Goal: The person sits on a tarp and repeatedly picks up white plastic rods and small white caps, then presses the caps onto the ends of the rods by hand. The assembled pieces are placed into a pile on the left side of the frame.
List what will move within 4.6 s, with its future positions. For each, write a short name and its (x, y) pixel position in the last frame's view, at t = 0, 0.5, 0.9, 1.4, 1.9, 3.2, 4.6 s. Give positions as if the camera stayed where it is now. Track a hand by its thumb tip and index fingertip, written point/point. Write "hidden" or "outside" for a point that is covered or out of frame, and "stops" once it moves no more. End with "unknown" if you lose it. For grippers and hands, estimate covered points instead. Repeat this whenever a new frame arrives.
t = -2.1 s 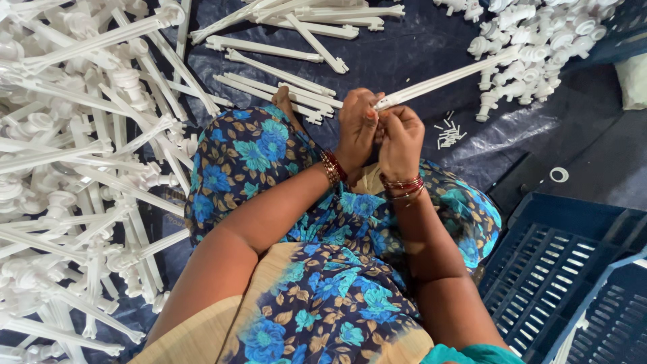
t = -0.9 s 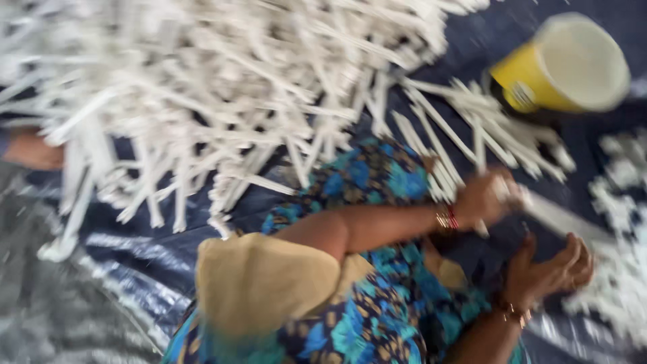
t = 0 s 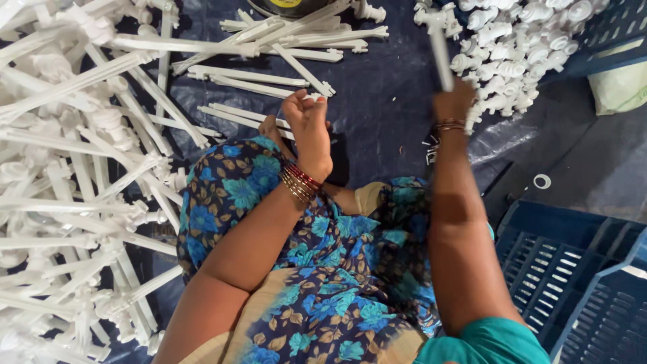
white plastic rod: (441, 56) (428, 68) (422, 97) (438, 130) (440, 164) (437, 163) (429, 161)
white plastic cap: hidden (451, 88) (352, 128) (360, 129) (368, 136) (377, 144) (376, 142)
left hand: (319, 100)/(307, 93) (348, 111)/(337, 105) (361, 107)/(354, 111) (378, 141)/(368, 123) (374, 131)/(374, 118) (388, 146)/(388, 135) (386, 145)/(386, 133)
right hand: (444, 92)/(447, 86) (437, 104)/(441, 89) (412, 133)/(427, 110) (419, 136)/(435, 123) (411, 138)/(420, 121) (395, 148)/(399, 136) (395, 146)/(398, 134)

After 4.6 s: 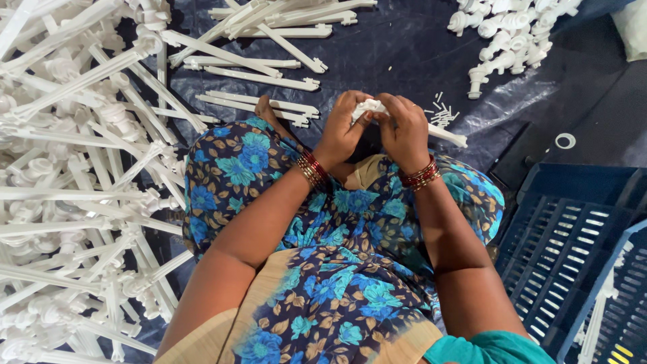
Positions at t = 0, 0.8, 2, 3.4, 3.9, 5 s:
white plastic rod: (417, 123) (423, 119) (426, 52) (412, 82) (417, 73) (404, 135)
white plastic cap: (360, 110) (360, 113) (349, 110) (346, 110) (349, 108) (354, 112)
left hand: (370, 112)/(370, 100) (367, 116)/(368, 103) (339, 92)/(344, 93) (337, 106)/(349, 111) (348, 118)/(355, 103) (357, 108)/(354, 104)
right hand: (379, 112)/(379, 98) (379, 113)/(376, 102) (437, 116)/(439, 116) (355, 112)/(358, 116) (368, 115)/(365, 119) (365, 118)/(367, 111)

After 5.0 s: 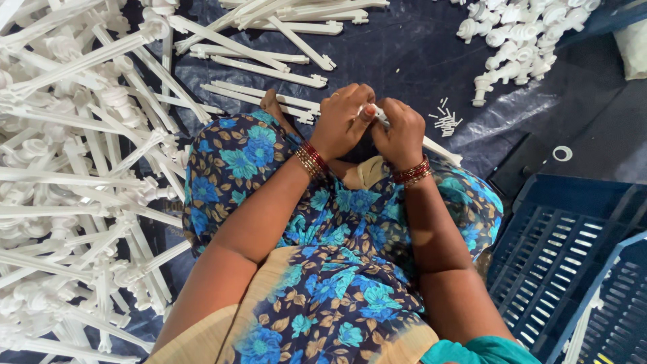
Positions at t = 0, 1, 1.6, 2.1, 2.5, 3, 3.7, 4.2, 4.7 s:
white plastic rod with fitted cap: (228, 44) (228, 44) (212, 30) (265, 57) (158, 6) hidden hidden hidden hidden
white plastic rod: (267, 96) (267, 96) (267, 96) (267, 96) (267, 96) (285, 83) (413, 106) (379, 112) (406, 89)
white plastic cap: hidden hidden hidden hidden hidden hidden hidden (467, 57) (394, 99)
bunch of loose white plastic rods: (293, 16) (293, 16) (297, 9) (348, 41) (359, 43) stops
left hand: (376, 106)/(369, 102) (318, 89)/(315, 77) (319, 104)/(309, 79) (327, 104)/(324, 83) (345, 127)/(332, 96) (377, 131)/(362, 104) (407, 113)/(402, 94) (390, 84)/(393, 73) (394, 109)/(399, 86)
right hand: (377, 117)/(379, 111) (300, 56)/(299, 17) (254, 65)/(230, 13) (311, 70)/(297, 41) (220, 43)/(199, 3) (309, 118)/(302, 103) (453, 90)/(444, 77) (461, 74)/(478, 57) (395, 88)/(399, 71)

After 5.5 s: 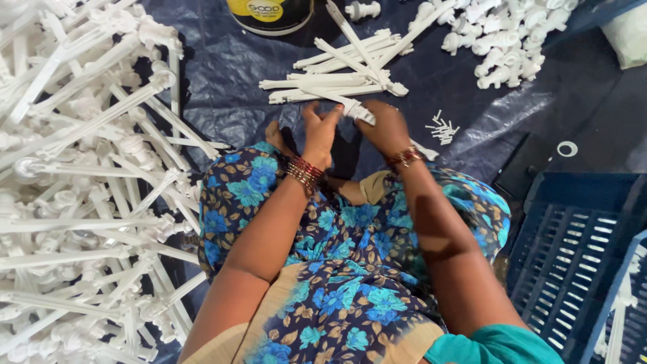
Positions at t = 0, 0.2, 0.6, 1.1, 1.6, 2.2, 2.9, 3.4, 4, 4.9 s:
white plastic rod: (389, 129) (381, 115) (400, 126) (396, 128) (407, 134) (407, 132) (402, 130) (407, 126) (423, 122) (396, 89)
white plastic cap: (352, 107) (350, 105) (344, 112) (348, 115) (346, 113) (349, 118) (347, 117) (349, 117) (347, 124) (332, 124)
left hand: (340, 106)/(320, 101) (351, 108)/(346, 101) (362, 116)/(349, 99) (354, 111)/(352, 101) (361, 116)/(356, 104) (357, 120)/(358, 107) (357, 117)/(355, 105) (355, 119)/(353, 107) (358, 121)/(356, 114) (322, 105)/(327, 104)
right hand: (356, 122)/(362, 107) (360, 117)/(369, 102) (376, 115)/(375, 107) (368, 115)/(368, 102) (369, 117)/(368, 104) (367, 120)/(365, 108) (367, 119)/(363, 104) (367, 121)/(363, 106) (367, 119)/(361, 105) (439, 108)/(441, 108)

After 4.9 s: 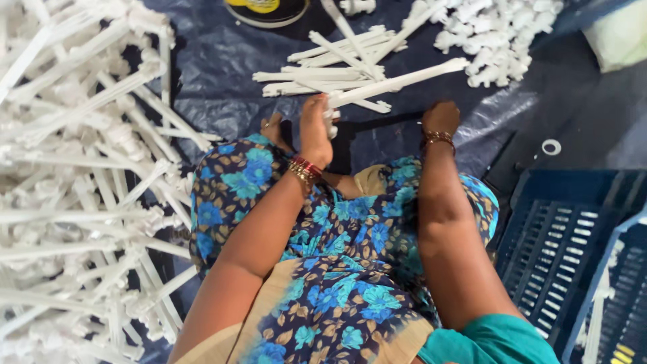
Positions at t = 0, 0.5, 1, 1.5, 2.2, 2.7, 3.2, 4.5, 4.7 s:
white plastic rod: (396, 83) (389, 76) (388, 78) (393, 82) (384, 99) (377, 78) (391, 92) (387, 75) (386, 79)
left hand: (321, 98)/(325, 97) (314, 98)/(321, 98) (316, 98)/(322, 99) (319, 102)/(325, 102) (313, 108)/(331, 99) (328, 118)/(332, 95) (348, 109)/(343, 102) (360, 79)/(359, 78) (366, 72)/(362, 77)
right hand: (435, 103)/(436, 104) (427, 111)/(428, 111) (415, 93)/(417, 88) (325, 117)/(329, 113) (332, 115)/(337, 116) (342, 113)/(340, 115) (345, 113)/(341, 107) (350, 96)/(352, 97) (364, 65)/(377, 65)

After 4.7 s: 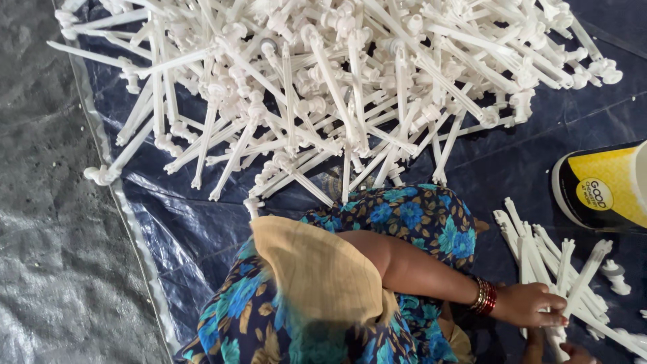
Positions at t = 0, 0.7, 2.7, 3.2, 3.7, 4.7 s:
left hand: (562, 327)/(547, 320) (566, 357)/(568, 340) (559, 285)/(577, 288) (533, 330)/(545, 324) outside/(580, 349) (422, 340)/(426, 321)

